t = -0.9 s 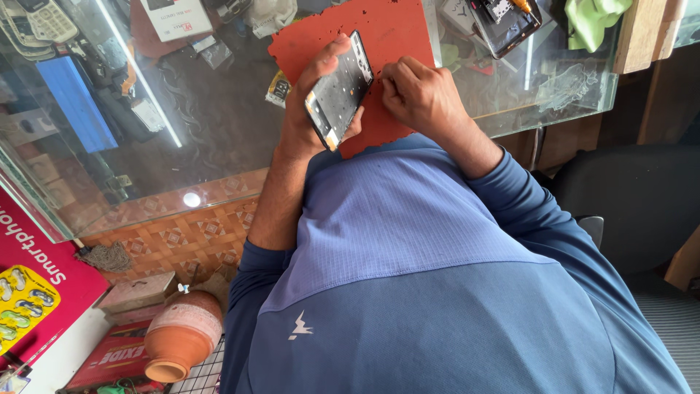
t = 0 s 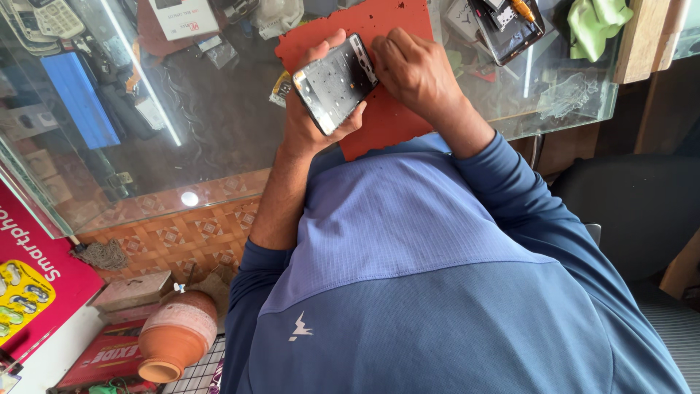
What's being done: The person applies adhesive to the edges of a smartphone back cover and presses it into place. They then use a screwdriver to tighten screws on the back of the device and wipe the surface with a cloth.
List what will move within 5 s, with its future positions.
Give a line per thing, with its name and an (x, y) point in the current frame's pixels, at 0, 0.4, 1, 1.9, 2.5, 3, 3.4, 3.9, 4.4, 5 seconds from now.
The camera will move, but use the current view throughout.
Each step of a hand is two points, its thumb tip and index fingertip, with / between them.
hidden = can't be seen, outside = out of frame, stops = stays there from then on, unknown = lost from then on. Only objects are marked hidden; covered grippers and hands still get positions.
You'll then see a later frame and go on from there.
black smartphone frame: (335, 84) (365, 109) (368, 112) (356, 70) (372, 66) (362, 68) (362, 68) (362, 67) (361, 68) (365, 62)
thin metal scraping tool: hidden hidden (389, 97) (396, 124) (402, 12) hidden hidden hidden hidden (393, 118)
left hand: (367, 104)/(325, 49) (372, 112)/(364, 103) (369, 111)/(368, 111) (362, 62)/(363, 62) (363, 95)/(388, 61) (378, 107)/(339, 37) (378, 107)/(338, 36) (377, 107)/(339, 36) (380, 108)/(339, 38) (383, 106)/(339, 39)
right hand: (376, 56)/(378, 49) (393, 90)/(394, 85) (391, 102)/(392, 96) (392, 123)/(391, 120) (404, 14)/(409, 13) (365, 17)/(376, 20) (356, 24)/(365, 22) (369, 19)/(378, 25) (373, 37)/(383, 38) (395, 122)/(400, 118)

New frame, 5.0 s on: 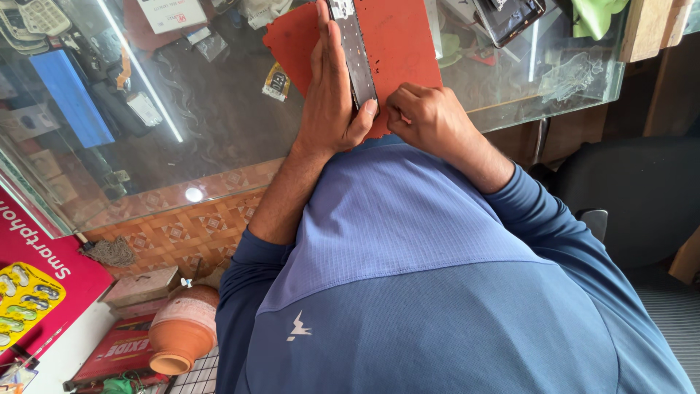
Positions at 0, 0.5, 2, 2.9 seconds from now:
right hand: (390, 112)/(394, 108) (392, 119)/(393, 111) (396, 118)/(394, 112) (386, 86)/(392, 85)

